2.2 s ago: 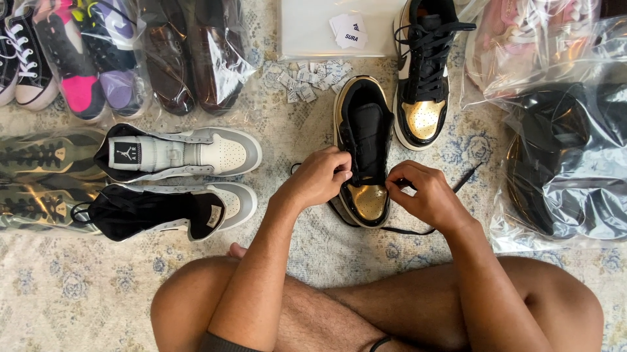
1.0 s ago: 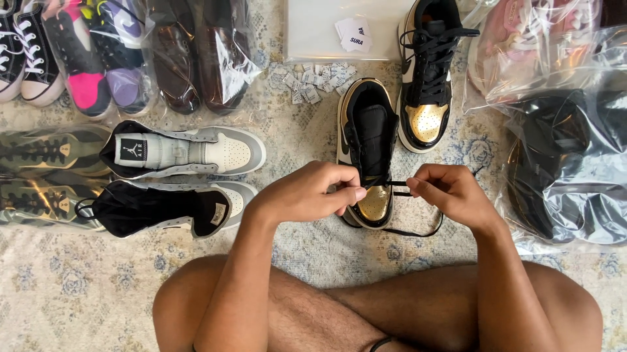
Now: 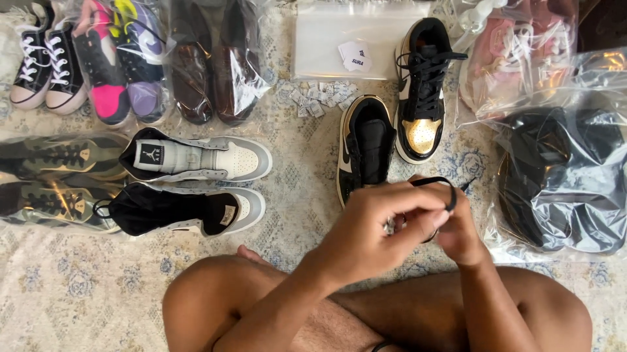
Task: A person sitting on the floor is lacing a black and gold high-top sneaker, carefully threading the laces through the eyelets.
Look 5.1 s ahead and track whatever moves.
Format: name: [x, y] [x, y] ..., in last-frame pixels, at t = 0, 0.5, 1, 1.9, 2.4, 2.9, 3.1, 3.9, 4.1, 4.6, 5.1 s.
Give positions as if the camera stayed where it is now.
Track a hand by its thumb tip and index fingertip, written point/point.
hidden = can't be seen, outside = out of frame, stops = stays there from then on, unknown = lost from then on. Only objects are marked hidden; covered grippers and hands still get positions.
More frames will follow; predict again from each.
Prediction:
black shoelace: [439, 183] [422, 182] [448, 184] [371, 208] [373, 189] [378, 194] [376, 195] [381, 194] [380, 195] [374, 192] [371, 190]
left hand: [440, 223]/[452, 214] [383, 217]/[399, 205] [380, 210]/[383, 213] [227, 321]/[249, 300] [317, 187]/[305, 203] [370, 208]/[366, 201] [368, 206]/[360, 206] [370, 202]/[367, 194] [367, 201]/[369, 194] [350, 181]/[352, 184] [340, 176]/[338, 182]
right hand: [433, 227]/[404, 201] [493, 175]/[494, 204] [590, 185]/[571, 222] [404, 196]/[407, 204] [381, 189]/[387, 189] [383, 194]/[381, 193] [383, 194]/[382, 194] [388, 195]/[387, 197] [389, 196]/[386, 196] [391, 192]/[387, 193] [385, 196]/[384, 198]

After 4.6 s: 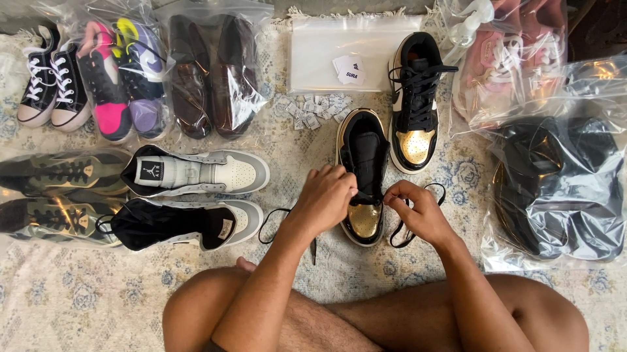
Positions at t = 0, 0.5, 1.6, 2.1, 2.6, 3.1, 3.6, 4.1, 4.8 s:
black shoelace: [372, 200] [369, 198] [360, 202] [362, 202] [360, 200] [362, 201] [365, 201] stops
left hand: [348, 190]/[350, 192] [338, 184]/[336, 191] [342, 201]/[335, 207] [344, 194]/[339, 201] [342, 194]/[337, 200] [351, 200]/[348, 206] [339, 196]/[337, 205] [354, 213]/[352, 222] [351, 200]/[349, 210]
right hand: [389, 200]/[385, 201] [383, 204]/[382, 206] [371, 200]/[374, 200] [368, 197]/[375, 197] [369, 200]/[370, 195] [361, 205]/[363, 206] [387, 204]/[391, 207] [388, 207]/[380, 200] [388, 205]/[393, 205]

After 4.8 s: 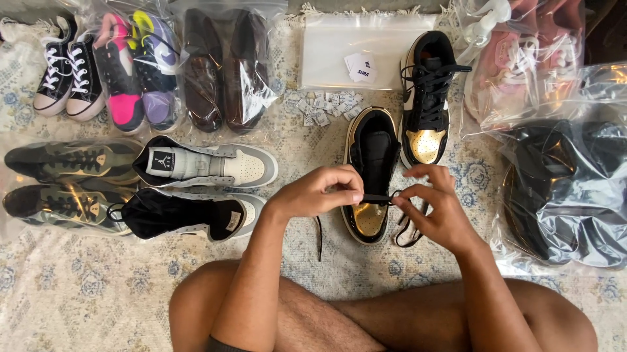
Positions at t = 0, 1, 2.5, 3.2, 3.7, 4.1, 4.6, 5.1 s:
black shoelace: [378, 198] [377, 204] [395, 199] [390, 196] [379, 190] [360, 210] [348, 217] [383, 206]
left hand: [360, 196]/[358, 206] [308, 168]/[310, 179] [382, 195]/[391, 191] [381, 193]/[391, 184] [309, 139]/[313, 129] [212, 130]/[206, 117] [154, 134]/[136, 121] [258, 142]/[253, 126]
right hand: [397, 203]/[401, 203] [428, 226]/[436, 231] [395, 203]/[393, 214] [398, 198]/[395, 209] [411, 212]/[403, 227] [425, 252]/[421, 266] [438, 258]/[428, 268] [431, 265]/[460, 265]

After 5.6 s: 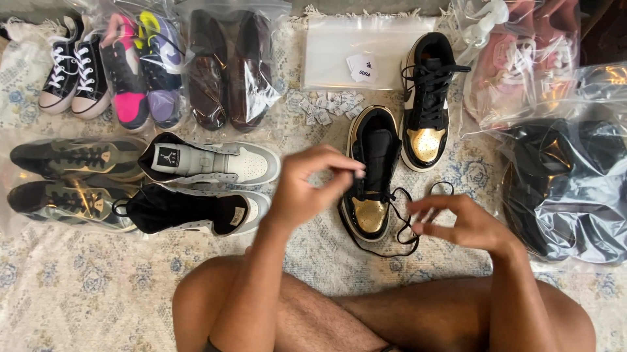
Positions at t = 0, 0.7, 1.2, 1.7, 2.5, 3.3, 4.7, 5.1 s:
black shoelace: [395, 210] [386, 196] [384, 214] [387, 232] [367, 204] [365, 196] [426, 211] [426, 211]
left hand: [354, 173]/[358, 171] [368, 175]/[376, 176] [331, 165]/[336, 165] [342, 184]/[349, 180] [350, 181]/[348, 178] [355, 183]/[355, 179] [364, 185]/[355, 184] [361, 183]/[353, 186]
right hand: [416, 233]/[410, 215] [391, 209]/[388, 214] [434, 280]/[438, 280] [417, 247]/[412, 250] [382, 193]/[374, 176] [380, 187]/[370, 176] [380, 196]/[376, 172] [379, 198]/[374, 181]

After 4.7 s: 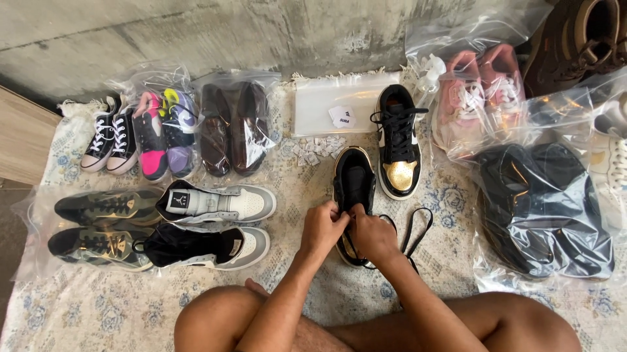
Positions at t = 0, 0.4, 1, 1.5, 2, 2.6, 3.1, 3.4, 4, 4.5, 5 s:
black shoelace: [404, 240] [403, 238] [353, 226] [350, 230] [321, 201] [320, 211] [347, 225] [350, 228] [365, 233] [356, 227] [358, 226]
left hand: [345, 216]/[339, 217] [343, 215]/[336, 218] [339, 214]/[333, 215] [325, 207]/[327, 196] [286, 177]/[287, 167] [283, 203]/[303, 186] [309, 230]/[314, 225] [333, 230]/[329, 220] [345, 223]/[334, 224] [338, 227]/[334, 223] [348, 208]/[330, 208]
right hand: [362, 227]/[359, 207] [361, 229]/[357, 214] [367, 221]/[373, 218] [370, 219]/[370, 218] [368, 215]/[369, 214] [363, 223]/[365, 221] [369, 230]/[378, 235] [363, 241]/[371, 239] [373, 282]/[378, 289] [374, 220]/[371, 214] [354, 228]/[360, 220]

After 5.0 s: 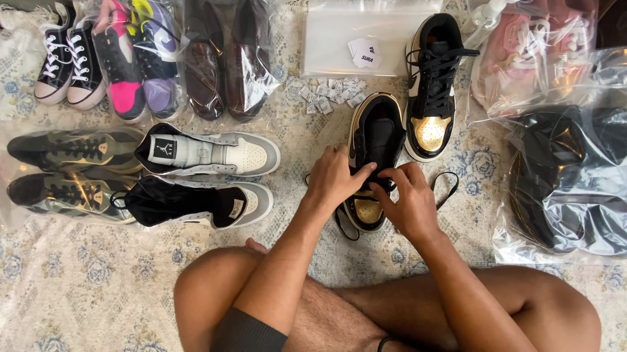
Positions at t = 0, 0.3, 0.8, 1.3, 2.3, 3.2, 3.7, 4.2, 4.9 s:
black and gold sneaker: [375, 159] [378, 160] [370, 166] [365, 167] [367, 171] [388, 157] [386, 150] [387, 149] [373, 169]
black shoelace: [380, 184] [376, 186] [373, 186] [382, 188] [379, 198] [372, 191] [373, 191] [373, 192] [373, 184]
left hand: [370, 163]/[346, 160] [369, 162]/[356, 165] [387, 157]/[348, 145] [394, 148]/[329, 125] [397, 162]/[334, 122] [368, 178]/[356, 112] [360, 175]/[359, 100] [361, 172]/[361, 100] [382, 168]/[347, 128]
right hand: [375, 185]/[383, 177] [377, 179]/[384, 178] [376, 192]/[383, 176] [395, 192]/[394, 181] [385, 197]/[382, 193] [379, 186]/[381, 185] [380, 183]/[383, 184] [384, 188]/[387, 187] [379, 176]/[378, 174]

